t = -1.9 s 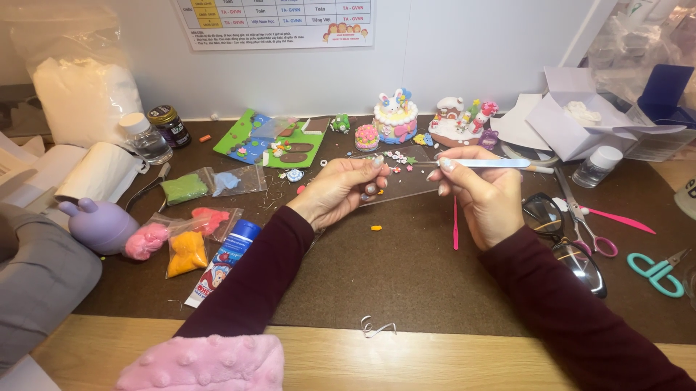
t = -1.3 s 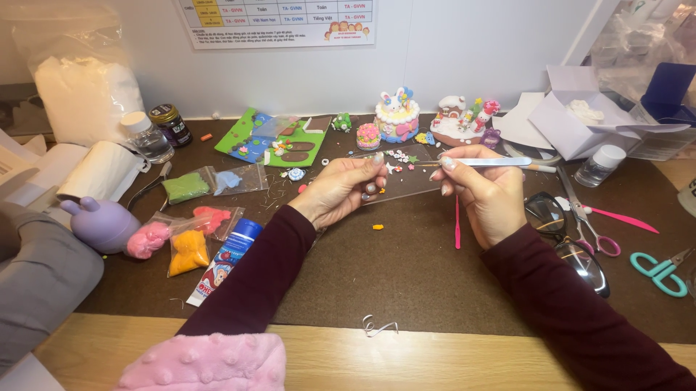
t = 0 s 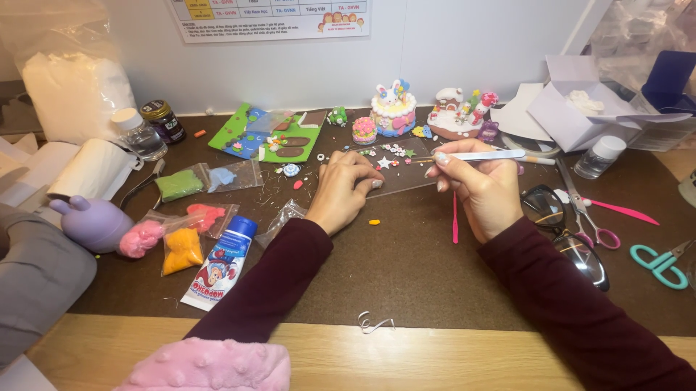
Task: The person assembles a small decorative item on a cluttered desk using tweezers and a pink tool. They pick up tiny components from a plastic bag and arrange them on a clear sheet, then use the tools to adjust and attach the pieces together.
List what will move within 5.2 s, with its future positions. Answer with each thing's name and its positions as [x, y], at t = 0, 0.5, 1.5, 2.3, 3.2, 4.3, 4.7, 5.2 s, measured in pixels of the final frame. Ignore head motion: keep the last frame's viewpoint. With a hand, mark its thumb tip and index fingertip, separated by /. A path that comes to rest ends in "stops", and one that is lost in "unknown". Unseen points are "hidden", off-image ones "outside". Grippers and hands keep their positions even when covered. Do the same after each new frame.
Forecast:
metal tweezers: [474, 156] [475, 156] [473, 156] [472, 155] [472, 158] [422, 176] [418, 179] [452, 163]
orange clay figure: hidden hidden hidden hidden [357, 177] [365, 168] [364, 171] [373, 165]
tiny orange clay piece: [378, 185] [378, 185] [378, 185] [378, 185] [378, 185] [378, 185] [378, 183] [392, 156]
left hand: [377, 183]/[381, 183] [364, 181]/[375, 179] [358, 192]/[374, 184] [349, 185]/[370, 172] [355, 182]/[356, 174] [360, 173]/[369, 164] [360, 175]/[369, 166] [374, 173]/[382, 152]
right hand: [438, 156]/[437, 149] [439, 156]/[438, 150] [439, 157]/[436, 151] [439, 156]/[438, 151] [438, 158]/[437, 154] [402, 179]/[398, 176] [401, 182]/[396, 180] [425, 160]/[421, 149]

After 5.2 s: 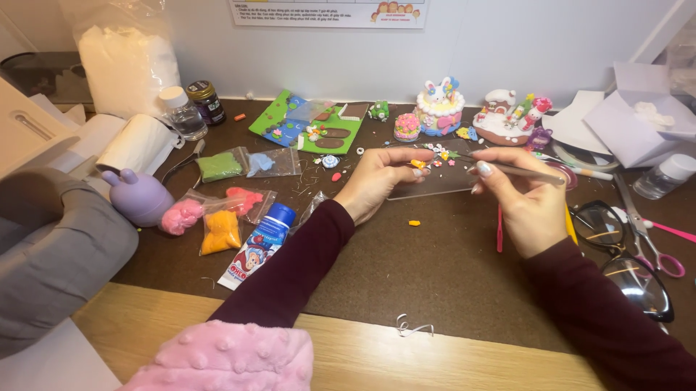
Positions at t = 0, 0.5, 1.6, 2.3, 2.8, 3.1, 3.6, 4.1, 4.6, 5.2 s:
metal tweezers: [509, 169] [511, 167] [505, 170] [501, 171] [500, 173] [499, 174] [502, 172] [507, 167] [474, 196] [472, 199]
orange clay figure: [418, 164] [434, 167] [432, 165] [431, 166] [432, 166] [430, 167] [430, 170] [431, 171] [439, 165] [436, 167]
left hand: [419, 172]/[428, 151] [432, 176]/[434, 160] [426, 160]/[437, 152] [426, 160]/[436, 154] [429, 162]/[438, 155] [430, 161]/[438, 154] [431, 163]/[438, 153] [430, 166]/[441, 158] [437, 163]/[440, 148] [436, 161]/[440, 150]
right hand: [480, 164]/[476, 152] [481, 162]/[479, 149] [478, 164]/[475, 149] [475, 168]/[472, 154] [472, 171]/[468, 156] [471, 172]/[467, 157] [472, 171]/[470, 156] [499, 156]/[483, 140] [455, 188]/[453, 176] [451, 191]/[450, 170]

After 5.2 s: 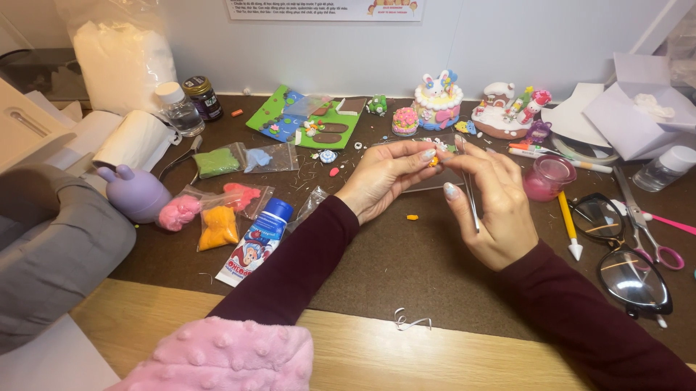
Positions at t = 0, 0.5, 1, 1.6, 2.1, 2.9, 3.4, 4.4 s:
metal tweezers: [470, 193] [481, 182] [485, 179] [528, 216] [511, 200] [478, 204] [460, 223] [470, 254]
pink sculpting tool: [502, 229] [502, 229] [502, 229] [502, 229] [502, 229] [502, 229] [502, 229] [496, 195]
orange clay figure: [434, 161] [439, 152] [435, 151] [424, 171] [406, 190] [405, 187] [406, 184] [416, 196]
left hand: [434, 155]/[439, 144] [439, 158]/[440, 138] [436, 158]/[440, 140] [426, 178]/[426, 160] [406, 200]/[406, 188] [408, 199]/[406, 185] [411, 194]/[410, 183] [423, 208]/[423, 194]
right hand: [449, 185]/[448, 164] [462, 176]/[458, 151] [462, 177]/[458, 151] [469, 188]/[459, 161] [488, 184]/[466, 170] [473, 193]/[460, 177] [450, 212]/[463, 233] [499, 215]/[509, 200]

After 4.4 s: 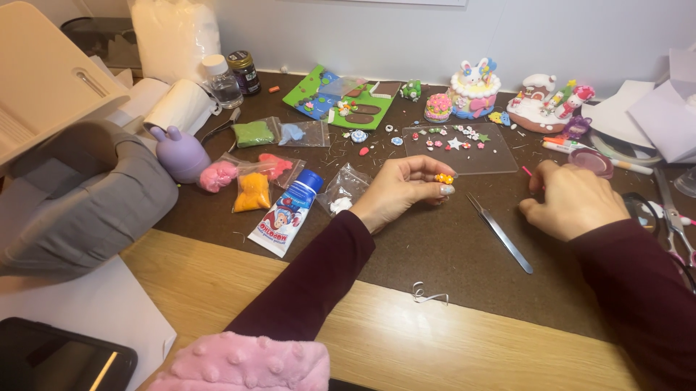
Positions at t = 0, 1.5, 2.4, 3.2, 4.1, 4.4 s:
pink sculpting tool: [529, 173] [513, 170] [510, 178] [515, 166] stops
orange clay figure: [444, 178] [449, 190] stops
left hand: [450, 190]/[451, 177] [456, 197]/[457, 190] [455, 197]/[458, 190] [456, 200]/[461, 190] [452, 199]/[457, 181] [452, 198]/[457, 181]
right hand: [526, 206]/[538, 192] [476, 175]/[468, 179] [471, 179]/[462, 185] [478, 176]/[482, 176] stops

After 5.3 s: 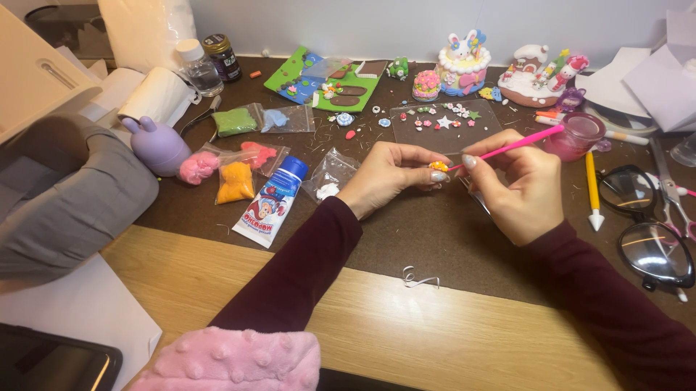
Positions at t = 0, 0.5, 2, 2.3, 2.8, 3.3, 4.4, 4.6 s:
pink sculpting tool: [506, 148] [501, 151] [529, 138] [489, 164] [474, 168] [479, 168] [484, 171] [485, 171]
orange clay figure: [438, 166] [437, 166] [436, 156] [432, 147] [441, 156] [448, 152] stops
left hand: [442, 178]/[448, 160] [443, 177]/[447, 160] [426, 148]/[443, 151] [424, 150]/[437, 145] [432, 146]/[443, 155] [439, 152]/[447, 156] stops
right hand: [469, 156]/[463, 151] [466, 157]/[458, 152] [496, 129]/[487, 126] [465, 153]/[459, 133] [447, 159]/[444, 147] [451, 160]/[450, 148] [456, 160]/[455, 150] [458, 159]/[454, 152]

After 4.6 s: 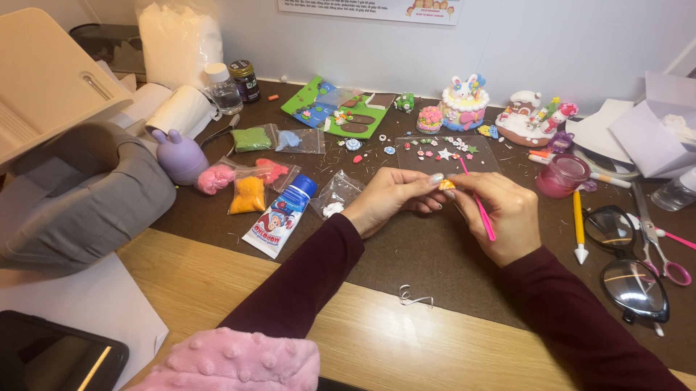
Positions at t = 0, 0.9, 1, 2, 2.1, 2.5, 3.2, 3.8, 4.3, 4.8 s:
left hand: [439, 178]/[446, 189] [449, 192]/[448, 184] [445, 192]/[448, 182] [445, 180]/[451, 175] [445, 180]/[452, 174] [446, 179]/[450, 173] [446, 174]/[453, 176] [442, 169]/[449, 180] [444, 170]/[452, 186] [447, 174]/[450, 188]

